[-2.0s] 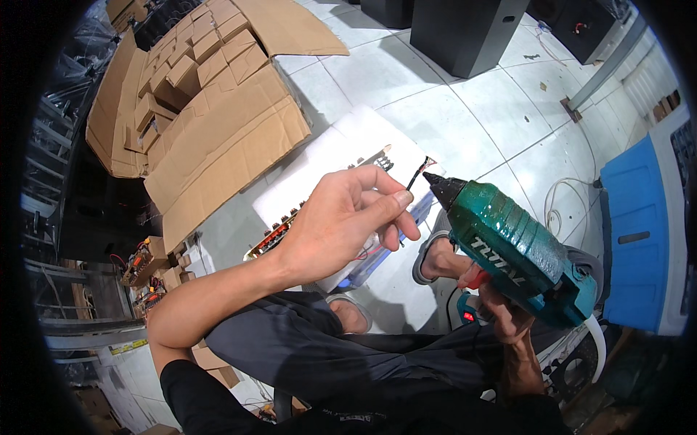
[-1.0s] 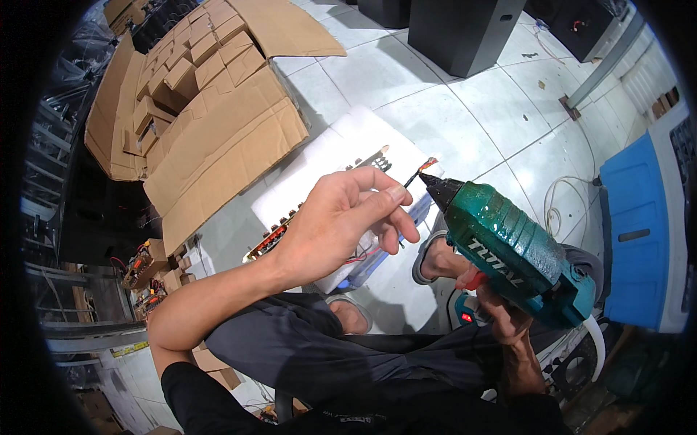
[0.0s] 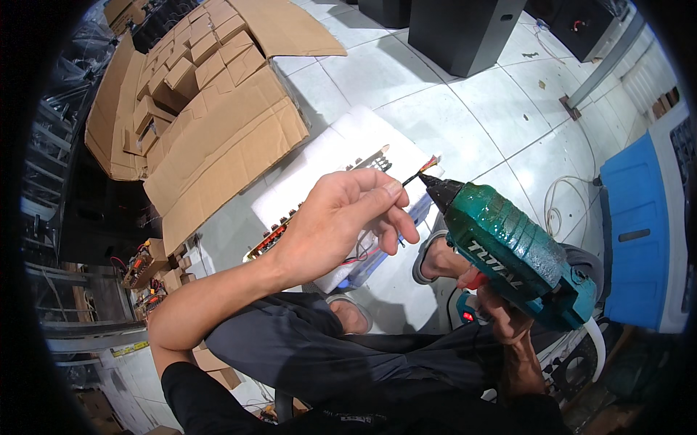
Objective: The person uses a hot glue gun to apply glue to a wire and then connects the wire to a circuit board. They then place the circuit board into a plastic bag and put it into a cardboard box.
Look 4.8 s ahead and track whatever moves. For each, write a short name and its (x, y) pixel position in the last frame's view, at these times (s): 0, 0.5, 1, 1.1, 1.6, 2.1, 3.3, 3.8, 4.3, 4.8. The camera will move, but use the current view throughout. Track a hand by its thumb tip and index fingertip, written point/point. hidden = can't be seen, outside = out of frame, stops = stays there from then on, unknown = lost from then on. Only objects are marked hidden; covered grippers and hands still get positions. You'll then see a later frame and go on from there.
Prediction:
teal hot glue gun: (510, 251) (509, 253) (511, 248) (516, 246) (516, 245) (508, 251) (664, 259) (569, 282) (563, 271) hidden
black cable with white connector: (411, 178) (410, 179) (408, 177) (407, 179) (408, 179) (410, 178) (317, 154) (286, 139) (289, 149) (293, 163)
right hand: (493, 270)/(471, 252) (476, 283)/(464, 259) (494, 270)/(471, 254) (489, 273)/(471, 254) (487, 274)/(479, 245) (492, 270)/(470, 251) (658, 270)/(639, 248) (570, 282)/(559, 280) (553, 278)/(553, 276) (595, 166)/(589, 172)

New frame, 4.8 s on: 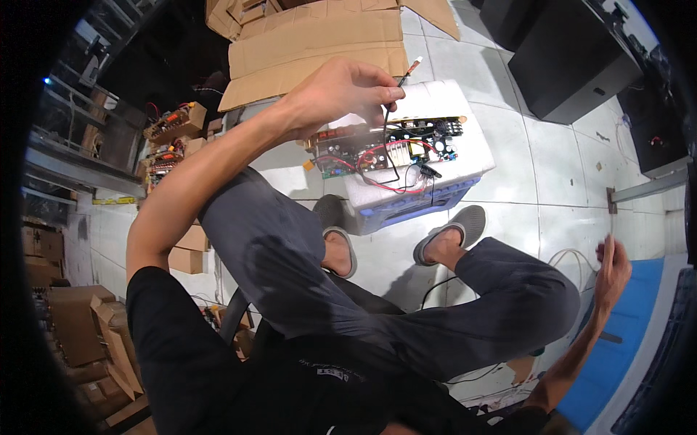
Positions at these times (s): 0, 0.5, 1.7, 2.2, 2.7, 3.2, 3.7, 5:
black cable with white connector: (401, 82) (359, 103) (387, 110) (386, 116) (419, 117) (444, 149) (446, 152) (425, 118)
left hand: (400, 94)/(395, 102) (361, 110)/(356, 125) (379, 123)/(385, 133) (378, 127)/(382, 135) (413, 141)/(409, 142) (420, 174)/(416, 168) (424, 176)/(422, 166) (412, 126)/(408, 135)
right hand: (611, 238)/(603, 243) (461, 180)/(469, 163) (460, 183)/(471, 173) (464, 175)/(476, 168) (473, 125)/(474, 118) (467, 136)/(463, 144) (475, 137)/(469, 146) (605, 297)/(575, 273)

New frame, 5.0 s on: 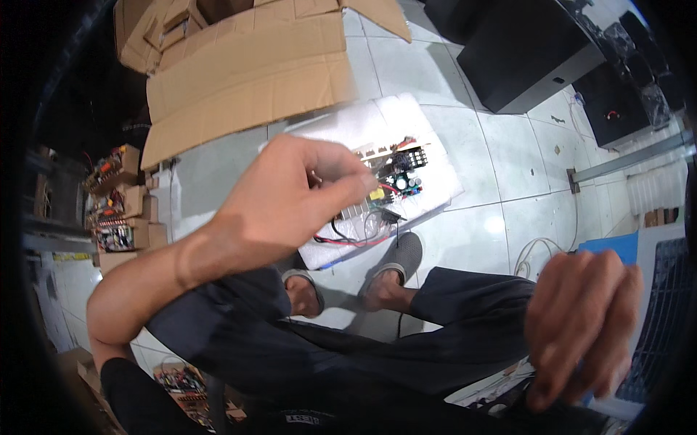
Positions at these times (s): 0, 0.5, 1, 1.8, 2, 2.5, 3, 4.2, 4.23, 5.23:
black cable with white connector: (381, 166) (371, 151) (367, 154) (369, 145) (371, 146) (373, 152) (362, 155) (356, 149) (356, 148) (362, 143)
left hand: (366, 185)/(361, 190) (353, 176)/(350, 183) (354, 177)/(351, 182) (347, 173)/(341, 177) (348, 170)/(343, 177) (368, 173)/(360, 176) (362, 161)/(354, 175) (355, 165)/(351, 176) (353, 164)/(349, 174) (356, 163)/(349, 169)
right hand: (599, 399)/(575, 390) outside/(559, 433) outside (433, 213)/(434, 211) (411, 220)/(408, 212) (402, 236)/(399, 225) (407, 236)/(385, 223) (400, 410)/(383, 404) (407, 413)/(388, 404) (396, 185)/(389, 173)

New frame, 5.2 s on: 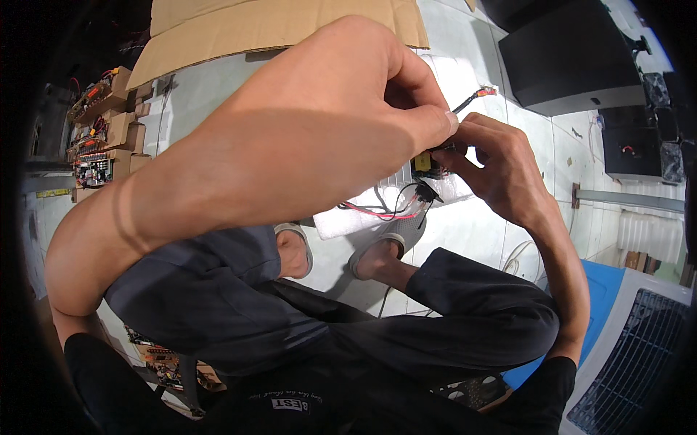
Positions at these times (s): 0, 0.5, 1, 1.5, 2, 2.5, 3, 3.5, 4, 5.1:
black cable with white connector: (462, 107) (460, 103) (454, 96) (460, 98) (458, 98) (456, 100) (467, 126) (466, 135) (465, 136) (460, 118)
left hand: (452, 130)/(428, 132) (439, 125)/(413, 128) (438, 119)/(410, 124) (441, 122)/(415, 126) (437, 121)/(411, 125) (434, 122)/(413, 128) (439, 144)/(422, 144) (437, 153)/(425, 153) (433, 159)/(422, 156) (434, 132)/(410, 144)
right hand: (446, 161)/(442, 144) (464, 156)/(464, 148) (452, 164)/(447, 146) (459, 159)/(451, 139) (453, 167)/(445, 149) (492, 132)/(494, 111) (495, 130)/(507, 106) (494, 132)/(503, 112) (493, 135)/(499, 116) (504, 133)/(506, 111)

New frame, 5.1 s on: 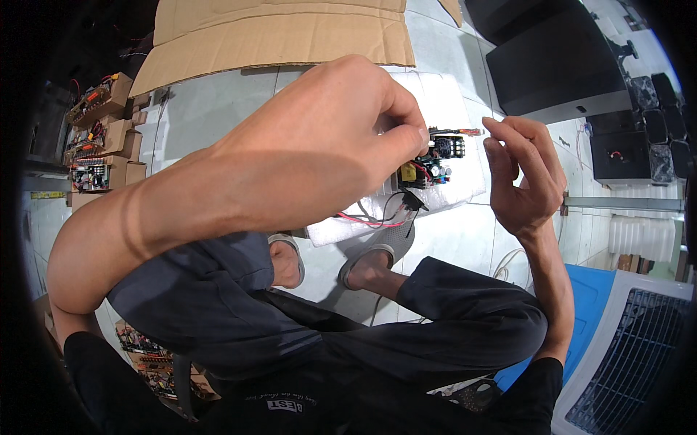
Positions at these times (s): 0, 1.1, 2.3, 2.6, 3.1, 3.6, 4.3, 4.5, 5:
black cable with white connector: (440, 132) (439, 136) (429, 108) (430, 112) (432, 114) (460, 126) (467, 117) (465, 124) (434, 120)
left hand: (416, 145)/(395, 156) (415, 154)/(399, 153) (401, 127)/(380, 135) (399, 130)/(381, 137) (408, 144)/(387, 145) (425, 171)/(414, 162) (432, 171)/(417, 166) (440, 171)/(428, 165) (418, 154)/(402, 152)
right hand: (483, 143)/(484, 123) (490, 142)/(491, 137) (503, 134)/(497, 124) (503, 133)/(495, 124) (499, 130)/(494, 123) (473, 153)/(465, 142) (451, 141)/(437, 129) (457, 143)/(441, 127) (567, 421)/(544, 384)

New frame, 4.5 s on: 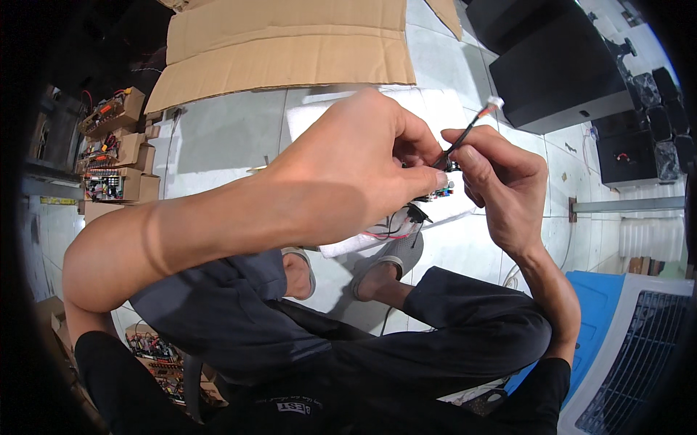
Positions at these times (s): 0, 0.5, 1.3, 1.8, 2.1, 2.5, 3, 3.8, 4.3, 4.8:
black cable with white connector: (460, 139) (432, 136) (407, 129) stops
left hand: (437, 185)/(426, 179) (416, 169)/(403, 167) (394, 166)/(388, 167) stops
right hand: (453, 157)/(438, 142) (554, 417)/(529, 378) unknown

